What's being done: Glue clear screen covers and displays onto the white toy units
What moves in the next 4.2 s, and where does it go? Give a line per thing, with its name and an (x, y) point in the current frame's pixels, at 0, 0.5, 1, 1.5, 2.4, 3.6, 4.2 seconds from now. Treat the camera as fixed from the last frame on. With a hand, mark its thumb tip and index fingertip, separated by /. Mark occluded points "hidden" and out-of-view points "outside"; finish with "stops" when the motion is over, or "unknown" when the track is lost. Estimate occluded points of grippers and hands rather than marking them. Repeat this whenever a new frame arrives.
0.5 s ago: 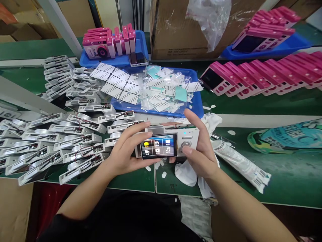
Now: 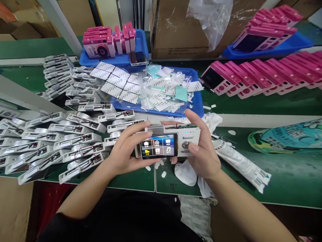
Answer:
white toy camera with loose display: (168, 143) (169, 144) (170, 143) (170, 143) (164, 145) (122, 202) (122, 204)
left hand: (160, 159)/(153, 133) (161, 160)/(155, 135) (161, 160)/(155, 135) (160, 160)/(156, 135) (158, 163)/(151, 136) (115, 224)/(105, 196) (116, 225)/(106, 193)
right hand: (185, 141)/(179, 107) (179, 142)/(176, 110) (179, 145)/(180, 116) (175, 141)/(174, 114) (179, 143)/(171, 113) (135, 201)/(138, 165) (135, 213)/(138, 171)

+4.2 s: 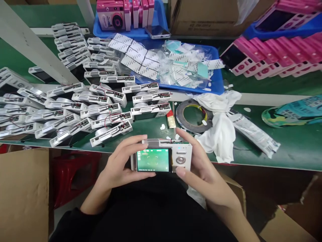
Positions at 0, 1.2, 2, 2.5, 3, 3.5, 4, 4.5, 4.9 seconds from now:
left hand: (155, 174)/(149, 145) (158, 172)/(150, 144) (159, 176)/(151, 144) (158, 172)/(151, 143) (161, 171)/(156, 145) (162, 169)/(156, 144) (161, 168)/(155, 143) (161, 169)/(156, 144) (161, 170)/(155, 144)
right hand: (174, 164)/(175, 130) (174, 161)/(172, 127) (176, 161)/(172, 127) (179, 155)/(172, 127) (176, 151)/(172, 128) (175, 151)/(173, 129) (175, 151)/(175, 127) (181, 149)/(178, 128) (181, 153)/(178, 127)

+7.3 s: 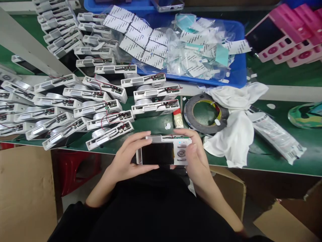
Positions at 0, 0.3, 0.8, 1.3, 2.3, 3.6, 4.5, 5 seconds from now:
white toy camera with loose display: (164, 151) (163, 149) (161, 154) (160, 150) (158, 154) (156, 156) (153, 153) (160, 153)
left hand: (159, 167)/(153, 140) (158, 162)/(154, 138) (159, 160)/(156, 141) (155, 164)/(152, 129) (153, 171)/(150, 144) (157, 168)/(152, 139) (151, 188)/(151, 131) (153, 174)/(144, 138)
right hand: (187, 140)/(171, 134) (181, 140)/(170, 129) (160, 160)/(160, 137) (181, 143)/(177, 126) (175, 139)/(181, 123) (174, 160)/(165, 161) (173, 157)/(163, 153) (168, 157)/(171, 168)

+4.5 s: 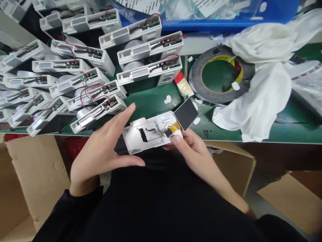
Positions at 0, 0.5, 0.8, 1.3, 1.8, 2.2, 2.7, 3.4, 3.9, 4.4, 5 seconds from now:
white toy camera with loose display: (151, 133) (161, 132) (157, 133) stops
white toy camera unit: (98, 115) (98, 115) (98, 115) (91, 118) (94, 126) (101, 128) (107, 125) (83, 123) (57, 133) stops
white toy camera unit: (149, 73) (149, 73) (149, 73) (149, 73) (149, 73) (149, 73) (149, 73) (149, 73) (145, 74) (180, 82) (176, 100)
left hand: (145, 168)/(137, 103) (148, 154)/(133, 114) unknown
right hand: (170, 133)/(161, 131) (164, 134)/(170, 146) (180, 136)/(178, 150) (102, 113)/(117, 96) (115, 83)/(123, 101) (120, 93)/(124, 103) (132, 86)/(136, 104) (112, 111)/(113, 100) (155, 75)/(169, 73) unknown

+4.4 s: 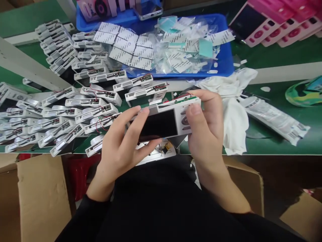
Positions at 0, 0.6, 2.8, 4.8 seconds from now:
white toy camera unit: (166, 120) (165, 130) (161, 112) (146, 111)
left hand: (160, 136)/(152, 108) (163, 158)/(145, 111) (125, 168)/(106, 148) (232, 135)/(237, 124)
right hand: (189, 104)/(183, 101) (188, 106)/(180, 106) (170, 113)/(172, 98) unknown

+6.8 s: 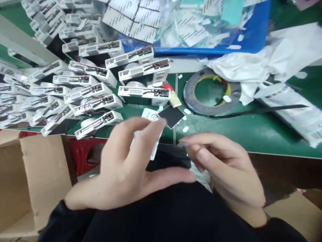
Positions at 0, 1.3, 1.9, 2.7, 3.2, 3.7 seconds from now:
right hand: (190, 146)/(175, 142) (133, 135)/(128, 139) (131, 135)/(125, 139) (132, 136)/(127, 138) (130, 136)/(126, 138) (128, 138)/(126, 136)

